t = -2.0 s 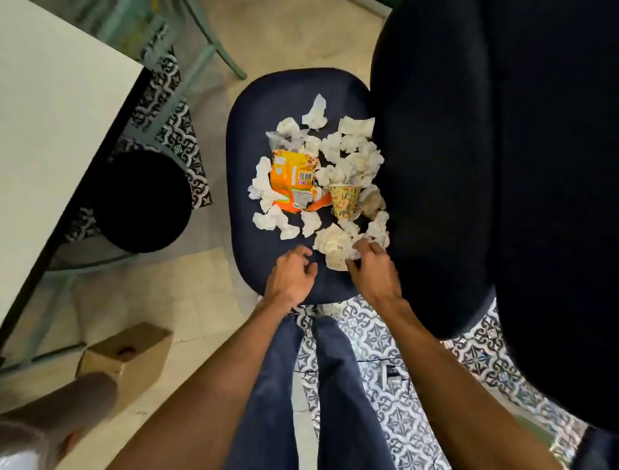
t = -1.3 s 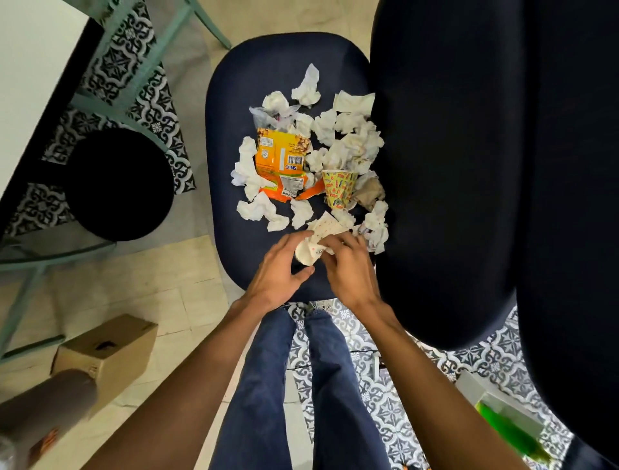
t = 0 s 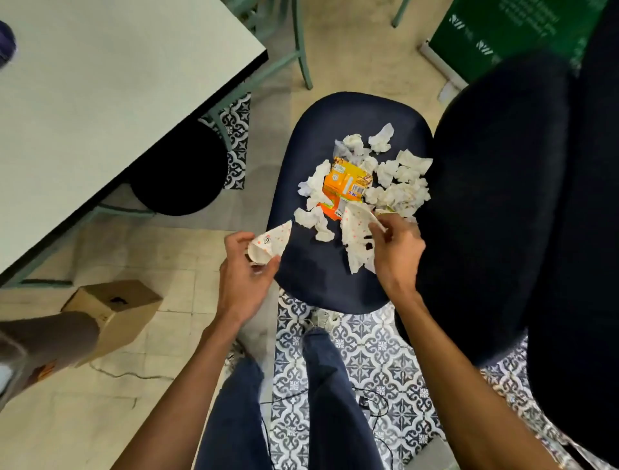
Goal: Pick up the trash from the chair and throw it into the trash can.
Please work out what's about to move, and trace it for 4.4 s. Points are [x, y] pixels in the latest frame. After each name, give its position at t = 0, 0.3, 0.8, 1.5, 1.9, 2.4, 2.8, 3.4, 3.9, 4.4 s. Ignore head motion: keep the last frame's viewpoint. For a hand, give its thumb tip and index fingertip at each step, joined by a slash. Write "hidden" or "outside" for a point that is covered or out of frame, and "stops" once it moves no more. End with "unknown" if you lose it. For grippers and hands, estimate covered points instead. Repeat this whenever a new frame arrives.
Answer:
dotted flattened paper cup: [270, 243] [170, 267] outside outside outside outside outside hidden hidden hidden
dotted flattened paper cup: [358, 225] [258, 231] outside outside outside hidden hidden hidden hidden hidden
left hand: [278, 259]/[253, 238] [180, 287]/[144, 272] outside outside outside outside outside outside [35, 369]/[25, 343] [262, 292]/[263, 278]
right hand: [375, 224]/[378, 217] [277, 233]/[282, 231] outside/[3, 337] outside outside outside outside outside [119, 328]/[127, 295] [310, 278]/[314, 258]

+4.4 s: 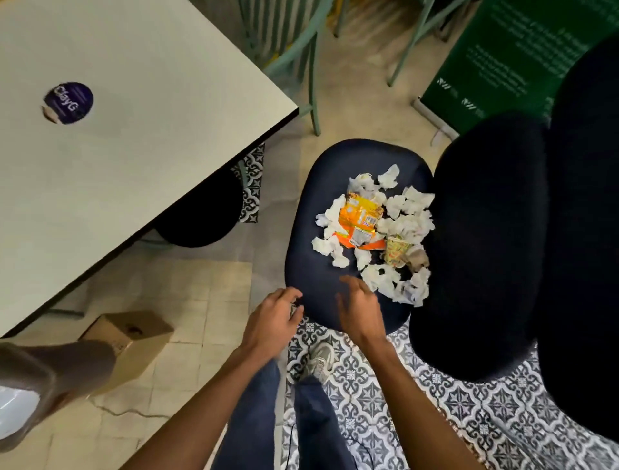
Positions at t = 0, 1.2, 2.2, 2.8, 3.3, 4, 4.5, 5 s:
crumpled white tissue: [326, 246] [320, 260] [164, 356] outside outside outside hidden hidden
crumpled white tissue: [340, 261] [335, 270] [239, 308] outside outside outside hidden hidden
white trash can swing lid: [14, 411] [14, 411] [14, 411] [14, 411] [14, 411] [14, 411] outside outside
left hand: [301, 306]/[300, 294] [316, 261]/[315, 257] [178, 363]/[163, 341] outside outside outside [2, 425]/outside [10, 433]/outside
right hand: [340, 296]/[342, 278] [342, 277]/[339, 269] [245, 319]/[228, 308] outside outside outside outside outside

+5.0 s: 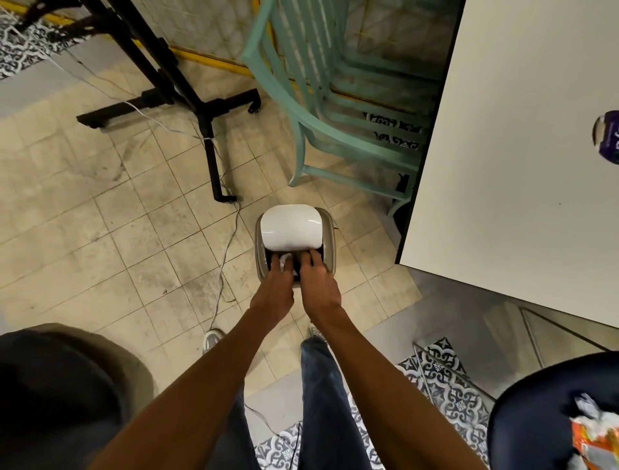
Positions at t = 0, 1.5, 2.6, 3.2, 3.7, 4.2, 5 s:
orange snack wrapper: [597, 443] [597, 443] [597, 443] [597, 443] [600, 440] outside outside
white trash can swing lid: [291, 228] [292, 245] stops
left hand: [289, 291]/[290, 254] [313, 344]/[330, 313] outside outside outside outside outside
right hand: [300, 279]/[304, 254] [380, 379]/[399, 352] outside outside outside outside outside

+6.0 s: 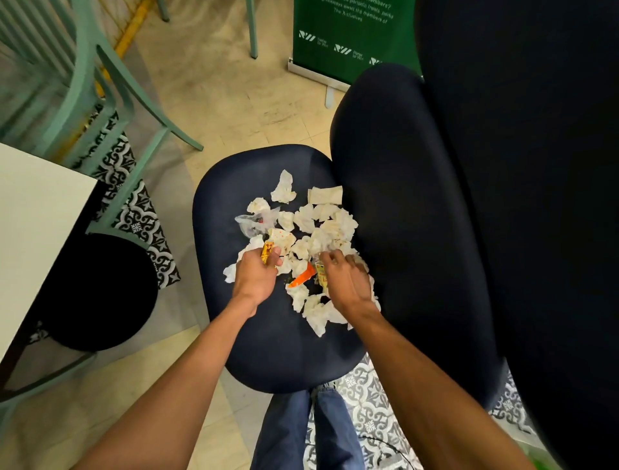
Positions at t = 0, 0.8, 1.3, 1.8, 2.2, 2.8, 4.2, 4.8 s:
orange snack wrapper: [267, 252] [225, 351] outside outside outside outside hidden hidden
colorful patterned paper cup: [323, 272] [288, 334] outside outside outside outside hidden hidden
left hand: [275, 248]/[280, 264] [229, 386]/[219, 375] outside outside outside outside outside outside
right hand: [343, 280]/[326, 251] [319, 373]/[310, 354] outside outside outside outside outside outside

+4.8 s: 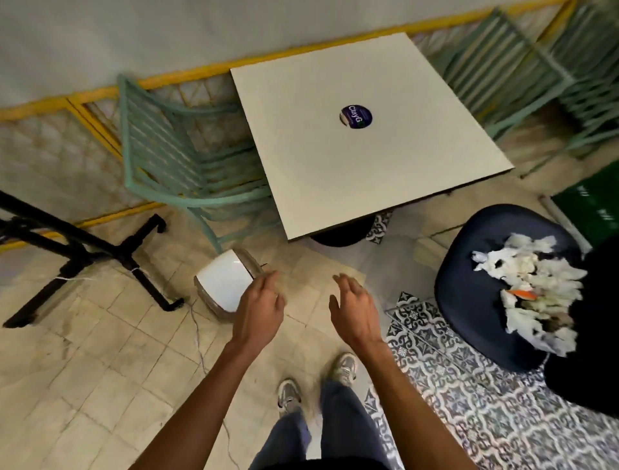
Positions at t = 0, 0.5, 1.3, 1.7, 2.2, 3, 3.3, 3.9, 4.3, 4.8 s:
crumpled white tissue: [509, 298] [509, 298] [509, 298] [509, 298] [511, 300] [533, 277] [508, 269] [334, 297] [241, 312] [213, 313]
crumpled white tissue: [516, 322] [516, 322] [516, 322] [516, 322] [515, 317] [591, 296] [574, 276] [386, 283] [277, 294] [238, 295]
left hand: [280, 296]/[278, 275] [433, 297]/[432, 279] [547, 305]/[544, 299] [527, 302]/[517, 296] [508, 301]/[504, 294] [529, 281]/[540, 273] [508, 275]/[506, 264] [334, 304]/[329, 297] [239, 319]/[235, 315] [209, 316]/[206, 316]
right hand: [332, 297]/[335, 273] [489, 323]/[490, 306] [572, 334]/[571, 327] [530, 323]/[534, 313] [517, 326]/[514, 316] [595, 298]/[598, 292] [578, 278]/[582, 270] [392, 285]/[386, 276] [285, 295]/[279, 287] [248, 290]/[238, 286]

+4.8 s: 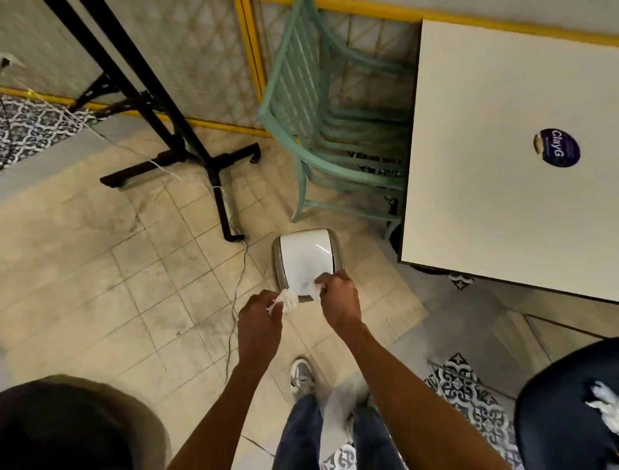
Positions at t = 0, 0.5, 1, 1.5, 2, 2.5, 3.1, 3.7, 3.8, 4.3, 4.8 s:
crumpled white tissue: [285, 300] [293, 280] hidden hidden hidden hidden hidden hidden hidden hidden hidden
long white tissue: outside outside outside outside outside outside outside outside outside outside [605, 410]
white trash can swing lid: [308, 260] [306, 246] [305, 245] [304, 261] [304, 261] [304, 261] hidden hidden hidden hidden hidden
left hand: [280, 303]/[277, 299] [284, 284]/[284, 278] [300, 286]/[302, 275] [312, 297]/[308, 272] [432, 366]/[428, 339] outside outside outside outside outside outside
right hand: [328, 291]/[319, 280] [316, 288]/[313, 262] [320, 291]/[314, 260] [337, 298]/[338, 271] [492, 393]/[498, 367] outside outside outside outside outside outside

